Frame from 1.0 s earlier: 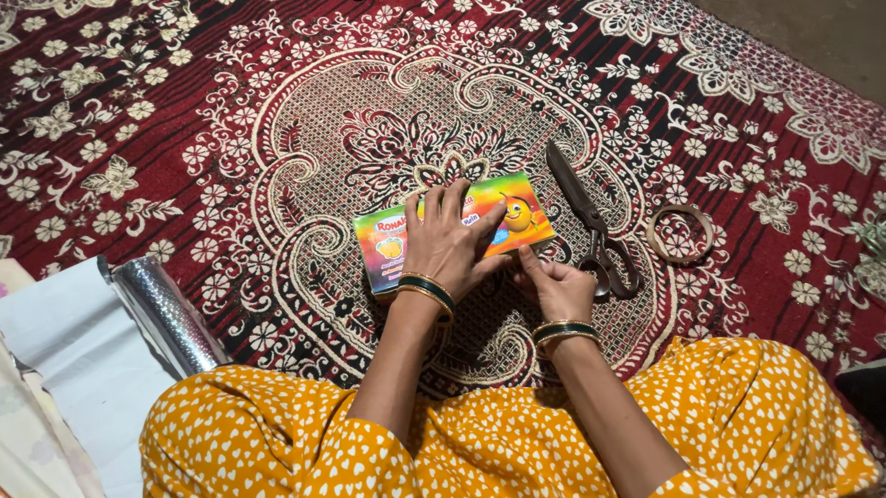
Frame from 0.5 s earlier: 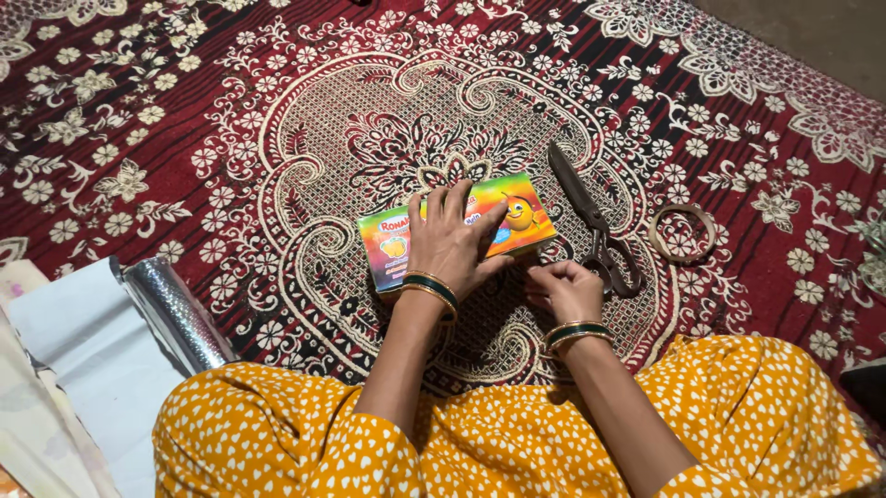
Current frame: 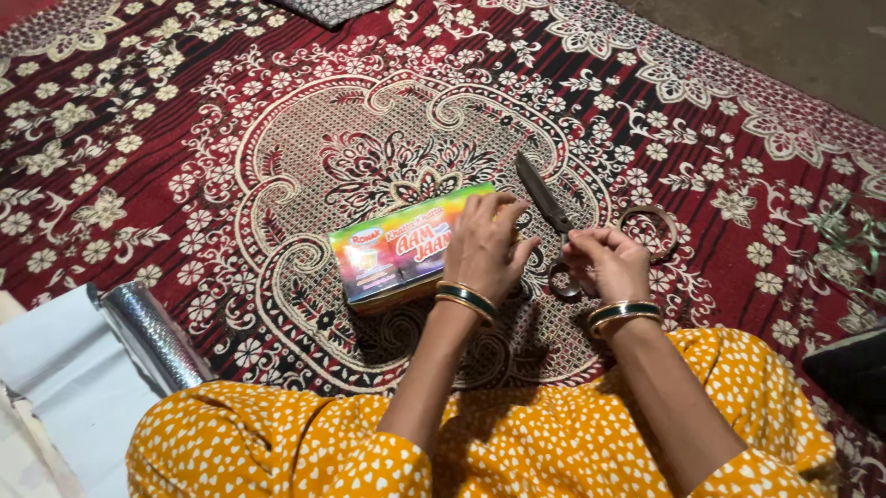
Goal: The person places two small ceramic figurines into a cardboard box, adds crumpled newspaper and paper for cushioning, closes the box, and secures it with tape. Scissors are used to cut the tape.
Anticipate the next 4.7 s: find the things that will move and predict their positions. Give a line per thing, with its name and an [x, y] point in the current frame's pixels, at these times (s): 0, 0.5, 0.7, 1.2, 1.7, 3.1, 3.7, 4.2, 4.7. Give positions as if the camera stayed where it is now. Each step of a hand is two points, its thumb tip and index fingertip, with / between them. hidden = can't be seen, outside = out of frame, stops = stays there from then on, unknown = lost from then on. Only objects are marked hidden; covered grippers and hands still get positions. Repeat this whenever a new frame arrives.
left hand: [533, 242]/[522, 205] [553, 279]/[558, 261] [504, 280]/[485, 199] [473, 273]/[465, 196] [472, 270]/[469, 202] [472, 273]/[469, 203] [497, 270]/[461, 191] [595, 255]/[591, 222] [585, 258]/[579, 244]
right hand: [576, 234]/[575, 236] [600, 235]/[600, 235] [563, 242]/[563, 239] [501, 250]/[495, 225] [495, 248]/[497, 236] [507, 243]/[505, 221] [624, 217]/[622, 207] [622, 245]/[632, 233] [623, 239]/[628, 236]

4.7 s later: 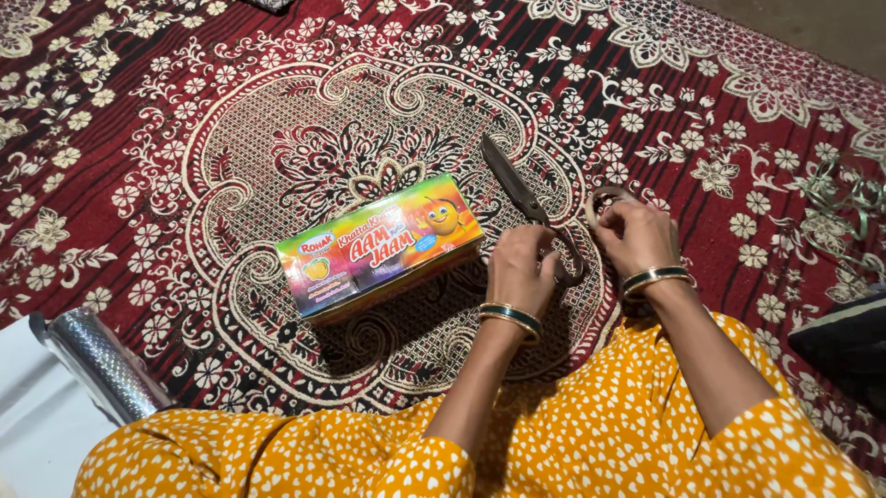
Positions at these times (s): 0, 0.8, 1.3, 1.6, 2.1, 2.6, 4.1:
roll of clear tape: [609, 210] [557, 236] [550, 260] [552, 279] [540, 299] [522, 297] [548, 259]
large dark metal scissors: [536, 213] [536, 213] [536, 213] [536, 213] [539, 217] [563, 233] [590, 195]
left hand: [556, 253]/[548, 238] [537, 234]/[528, 231] [525, 247]/[524, 250] [512, 258]/[516, 263] [506, 266]/[508, 271] [505, 251]/[502, 255] [485, 237]/[495, 248]
right hand: [599, 226]/[605, 222] [569, 251]/[573, 242] [569, 253]/[562, 250] [577, 237]/[567, 235] [545, 268]/[562, 249] [568, 249]/[572, 260] [587, 250]/[593, 256]

